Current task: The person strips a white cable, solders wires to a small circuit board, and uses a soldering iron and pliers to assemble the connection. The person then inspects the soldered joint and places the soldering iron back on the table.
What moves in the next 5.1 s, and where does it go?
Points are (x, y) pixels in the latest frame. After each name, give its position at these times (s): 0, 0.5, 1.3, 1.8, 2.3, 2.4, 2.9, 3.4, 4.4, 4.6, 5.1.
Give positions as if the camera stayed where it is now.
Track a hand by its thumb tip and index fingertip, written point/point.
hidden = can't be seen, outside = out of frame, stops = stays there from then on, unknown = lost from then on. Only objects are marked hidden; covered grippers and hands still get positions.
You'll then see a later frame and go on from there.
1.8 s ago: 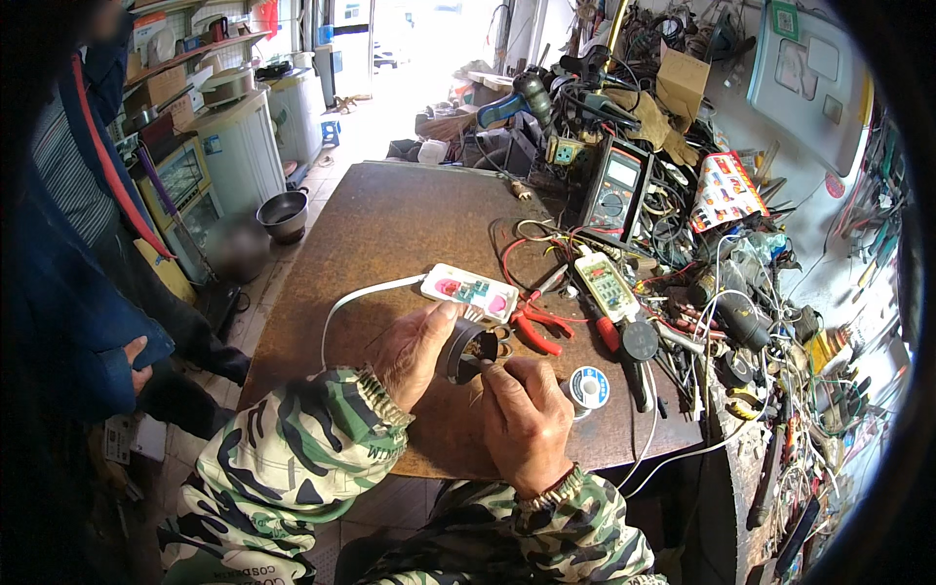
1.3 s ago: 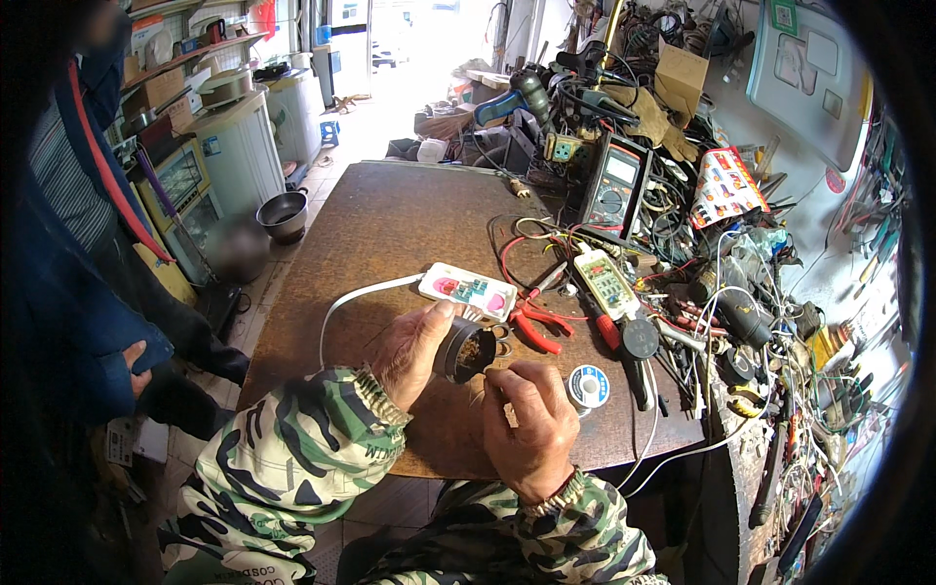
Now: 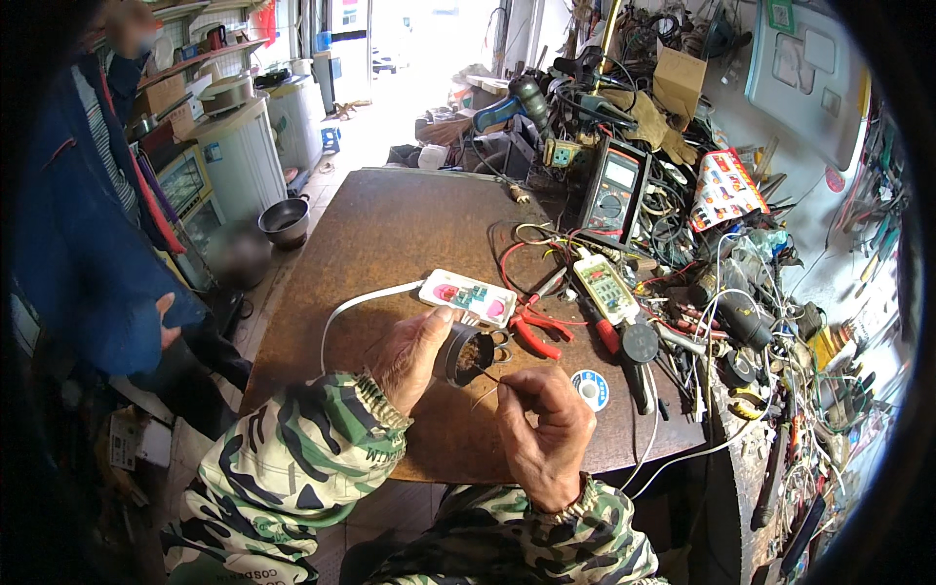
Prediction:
round black flux tin: (467, 355) (471, 352) (480, 390) stops
thin metal applicator stick: (487, 374) (591, 368) (620, 357) (621, 356) (620, 358) (622, 359) (611, 371) (605, 276) (519, 313) stops
left hand: (443, 307)/(474, 320) (439, 309)/(471, 319) (464, 337)/(466, 335) (455, 339)/(463, 326) (450, 329)/(452, 314) (451, 330)/(451, 312) (430, 305)/(438, 310) (470, 295)/(476, 294) (487, 315)/(493, 314) (490, 319)/(493, 320) (495, 320)/(498, 324)
right hand: (508, 389)/(509, 384) (602, 377)/(601, 375) (630, 367)/(628, 369) (629, 368)/(627, 370) (630, 371)/(629, 371) (631, 371)/(630, 371) (624, 378)/(628, 374) (620, 297)/(623, 287) (535, 320)/(535, 318) stops

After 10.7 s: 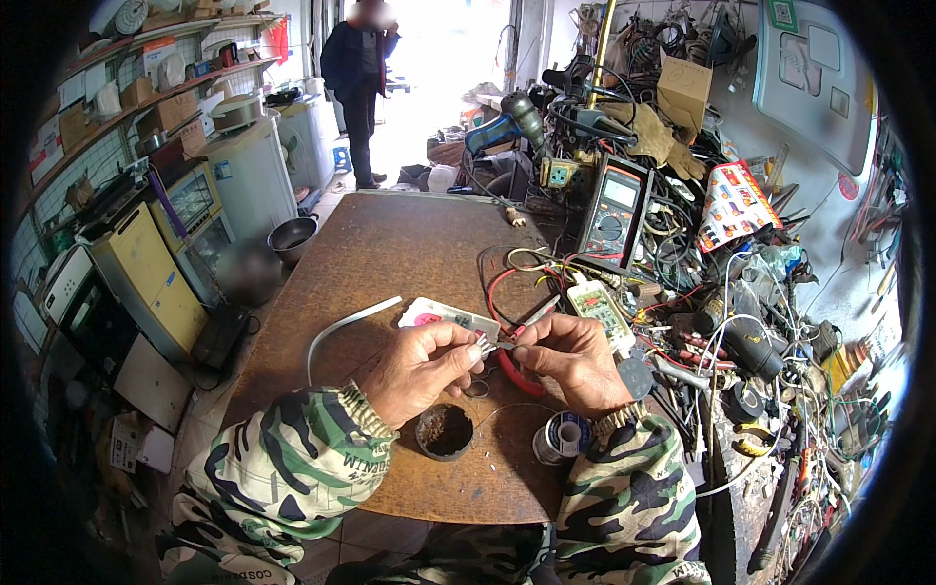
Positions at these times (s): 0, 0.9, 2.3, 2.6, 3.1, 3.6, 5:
thin metal applicator stick: (503, 345) (505, 349) (447, 420) (446, 418) (465, 390) (511, 337) (507, 339)
left hand: (475, 350)/(482, 354) (479, 359)/(479, 353) (457, 323)/(458, 321) (464, 323)/(464, 321) (461, 328)/(464, 324) (473, 343)/(476, 344) (479, 355)/(477, 350)
right hand: (519, 354)/(520, 351) (520, 352)/(522, 353) (478, 429)/(470, 416) (480, 425)/(474, 418) (489, 388)/(492, 386) (537, 336)/(532, 342) (528, 336)/(522, 344)

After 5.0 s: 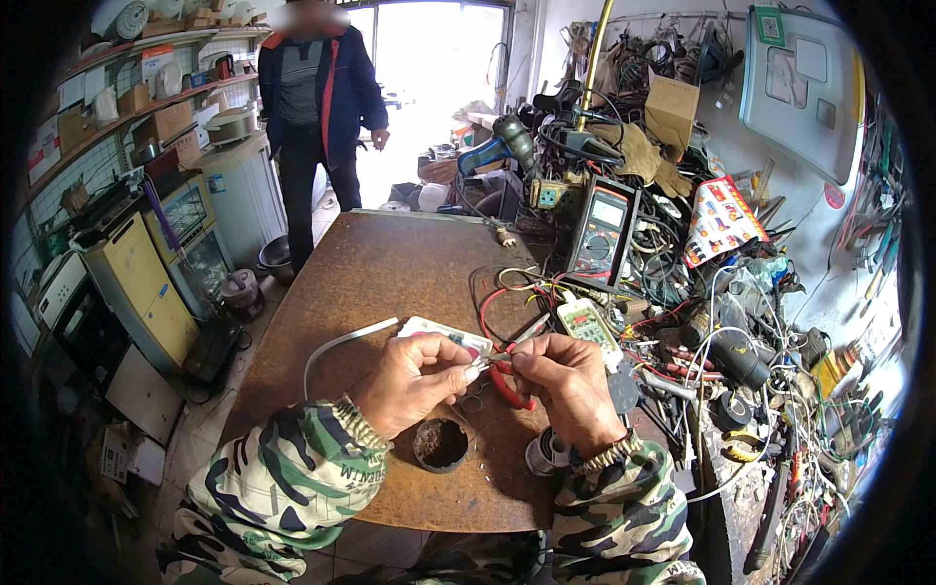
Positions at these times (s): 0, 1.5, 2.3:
thin metal applicator stick: (499, 357) (456, 425) (446, 431)
left hand: (472, 372)/(470, 368) (457, 341)/(457, 339) (465, 346)/(465, 342)
right hand: (519, 354)/(514, 361) (485, 421)/(477, 413) (469, 436)/(466, 424)

